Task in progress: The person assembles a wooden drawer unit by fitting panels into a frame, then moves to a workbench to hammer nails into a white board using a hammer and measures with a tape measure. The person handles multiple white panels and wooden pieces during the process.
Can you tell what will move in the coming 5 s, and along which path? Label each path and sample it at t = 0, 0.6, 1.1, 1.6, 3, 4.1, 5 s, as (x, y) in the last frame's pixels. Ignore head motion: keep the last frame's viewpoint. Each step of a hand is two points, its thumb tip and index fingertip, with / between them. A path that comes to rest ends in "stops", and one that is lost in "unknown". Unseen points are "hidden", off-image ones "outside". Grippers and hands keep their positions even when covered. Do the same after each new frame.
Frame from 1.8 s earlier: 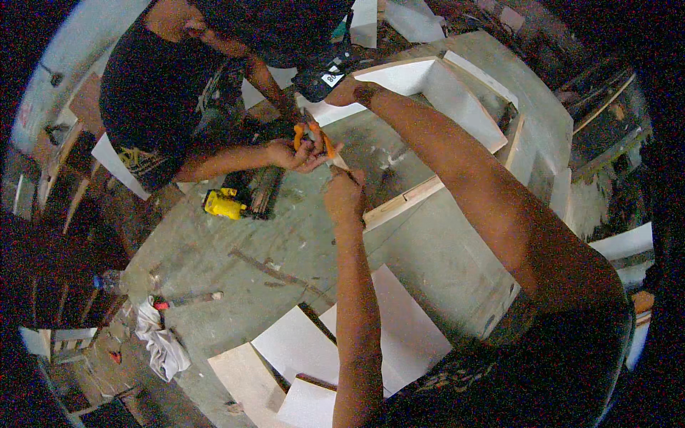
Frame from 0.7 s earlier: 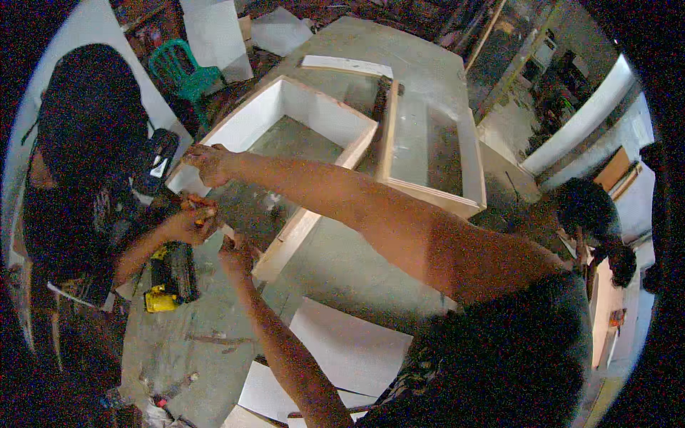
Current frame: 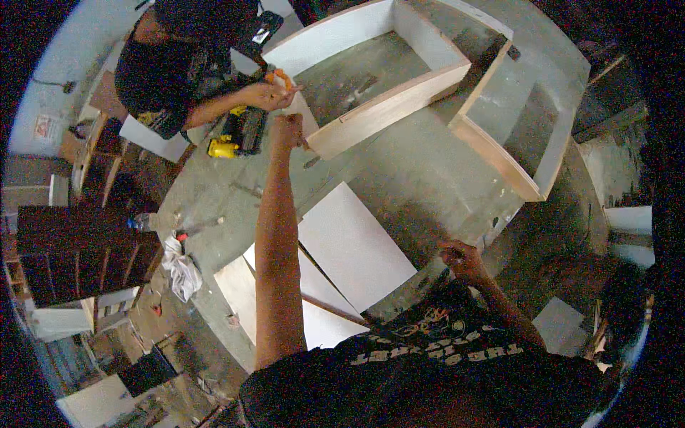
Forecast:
narrow white-faced plywood side panel: (302, 114) (267, 179) (256, 307) (306, 281) (338, 278) stops
stack of white panels: (356, 246) (352, 250) (349, 262) (342, 260) (407, 242) (296, 412) (233, 386)
wide white-faced plywood panel: (326, 326) (326, 326) (326, 326) (326, 326) (306, 316) (301, 326) (301, 326)
left hand: (302, 122)/(292, 128) (254, 192)/(263, 199) (279, 310)/(277, 315) (327, 291)/(298, 295) (333, 326)/(302, 327) (304, 389)/(306, 368) (264, 372)/(234, 378)
right hand: (446, 254)/(443, 245) (393, 255)/(396, 228) (376, 254)/(377, 225) (359, 251)/(364, 219) (430, 217)/(430, 207) (332, 380)/(321, 352) (247, 342)/(238, 331)

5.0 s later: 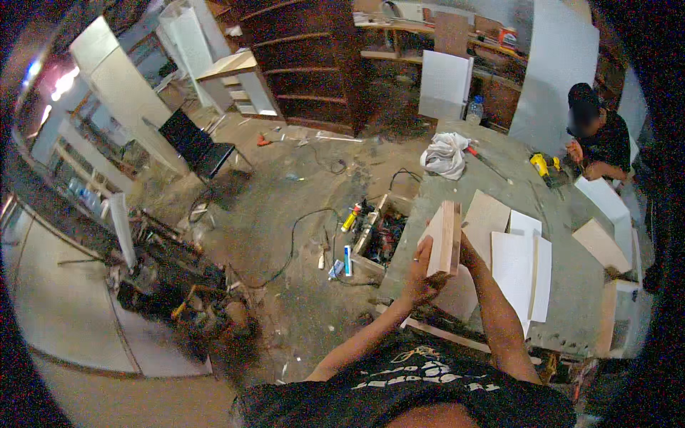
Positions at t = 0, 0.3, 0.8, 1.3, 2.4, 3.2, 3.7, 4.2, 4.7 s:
stack of white panels: (443, 240) (451, 241) (464, 243) (462, 240) (423, 230) (423, 230) (428, 228) (358, 236) (358, 224)
left hand: (445, 269)/(428, 238) (439, 278)/(431, 235) (439, 283)/(436, 239) (437, 280)/(432, 242) (419, 271)/(414, 264) (418, 276)/(417, 262) (399, 257)/(401, 251) (339, 271)/(341, 265) (333, 240)/(337, 234)
right hand: (437, 238)/(435, 225) (456, 264)/(456, 256) (458, 265)/(459, 260) (453, 247)/(454, 244) (390, 385)/(390, 382) (393, 393)/(394, 389) (420, 379)/(421, 371) (370, 252)/(377, 246) (450, 279)/(488, 265)

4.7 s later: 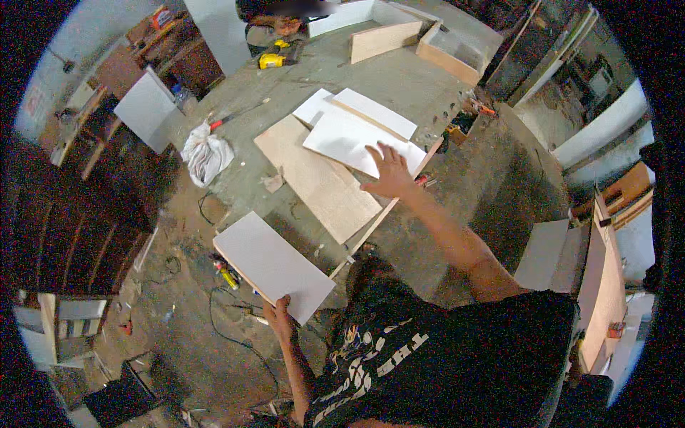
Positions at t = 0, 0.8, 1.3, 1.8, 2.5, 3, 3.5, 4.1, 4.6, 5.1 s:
narrow white-faced plywood side panel: (376, 113) (376, 113) (376, 113) (376, 113) (378, 109) (441, 66) (443, 71) hidden hidden hidden
stack of white panels: (273, 265) (267, 239) (267, 238) (264, 239) (265, 252) (272, 264) (264, 350) (203, 418) outside outside
wide white-faced plywood panel: (355, 142) (329, 169) (314, 190) (315, 189) (339, 197) (339, 197) (339, 197) hidden hidden hidden
left hand: (284, 297)/(276, 291) (263, 264)/(248, 259) (325, 220)/(298, 215) (309, 217)/(298, 217) (278, 268)/(244, 277) (273, 274)/(259, 286) (262, 366)/(275, 363) outside outside outside
right hand: (363, 191)/(367, 150) (374, 162)/(367, 157) (357, 203)/(357, 196) (352, 205)/(353, 199) (396, 133)/(398, 112) (446, 80)/(452, 66) (428, 79)/(440, 64) (198, 412)/(204, 408) (139, 422)/(150, 422) outside

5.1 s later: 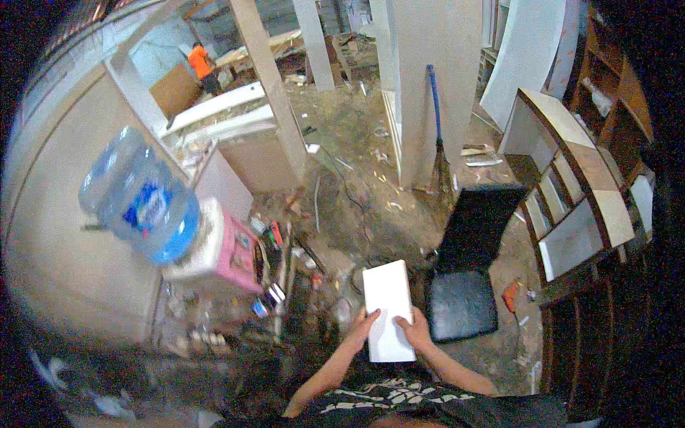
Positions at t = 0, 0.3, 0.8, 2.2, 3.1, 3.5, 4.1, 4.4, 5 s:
stack of white panels: (389, 310) (374, 226) (376, 135) (290, 85) (284, 50) (276, 48) (266, 46) stops
left hand: (376, 311)/(372, 306) (363, 234)/(369, 238) (364, 149)/(372, 157) (288, 90)/(292, 90) (277, 53)/(281, 58) (270, 50)/(271, 55) (262, 45)/(261, 49) (260, 45)/(259, 47) (258, 49)/(259, 52)
right hand: (393, 319)/(401, 309) (379, 238)/(385, 221) (378, 139)/(381, 133) (311, 65)/(309, 70) (292, 51)/(292, 57) (287, 51)/(286, 54) (276, 51)/(277, 54) (272, 51)/(272, 53) (268, 49)/(269, 50)

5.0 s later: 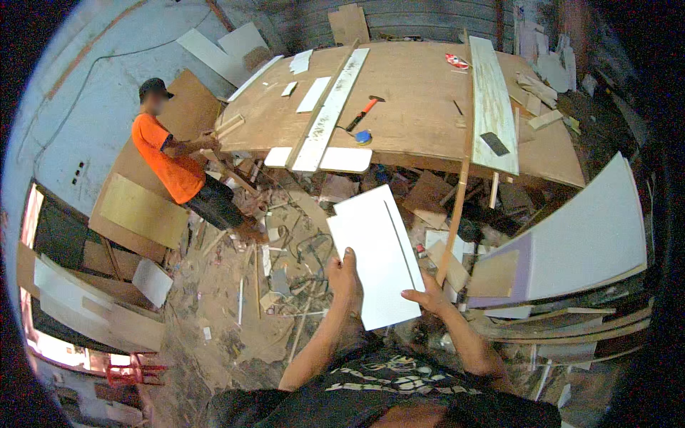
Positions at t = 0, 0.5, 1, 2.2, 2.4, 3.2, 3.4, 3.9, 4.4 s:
stack of white panels: (376, 257) (347, 213) (393, 151) (404, 109) stops
small white rectangular panel: (314, 94) (314, 94) (314, 94) (313, 91) (306, 80) (457, 93) stops
left hand: (349, 249)/(353, 257) (336, 208)/(337, 210) (289, 154)/(286, 149) (293, 104)/(291, 108) (285, 93)/(284, 99) (435, 100)/(438, 102) (375, 105)/(378, 103) (285, 177)/(273, 173) (288, 177)/(277, 175)
right hand: (403, 295)/(406, 273) (369, 247)/(378, 237) (403, 172)/(409, 172) (416, 127)/(425, 130) (412, 129)/(424, 131) (403, 148)/(422, 143) (409, 164)/(421, 162) (381, 186)/(384, 192) (379, 180)/(384, 185)

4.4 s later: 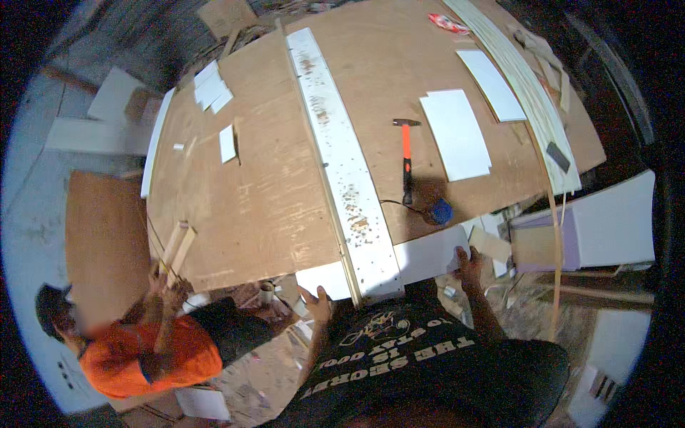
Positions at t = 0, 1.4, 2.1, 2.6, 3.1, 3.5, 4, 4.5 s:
white T-shaped wooden guide: (346, 171) (299, 179) (296, 179) (286, 163) (289, 171) stops
orange-handled hammer: (407, 154) (407, 145) (348, 226) (318, 225) (329, 227) (340, 222) (349, 267) (337, 264)
left hand: (321, 286)/(297, 285) (289, 316)/(262, 268) (255, 331)/(241, 285) (247, 325)/(237, 283) (242, 325)/(233, 284) (238, 323)/(229, 283) (232, 320)/(223, 283) (230, 317)/(222, 282)
right hand: (460, 249)/(459, 245) (392, 178)/(410, 160) (355, 254)/(356, 254) (331, 257)/(337, 254) (339, 250)/(344, 251) (335, 252)/(342, 250) (357, 289)/(361, 284) (350, 289)/(357, 286)

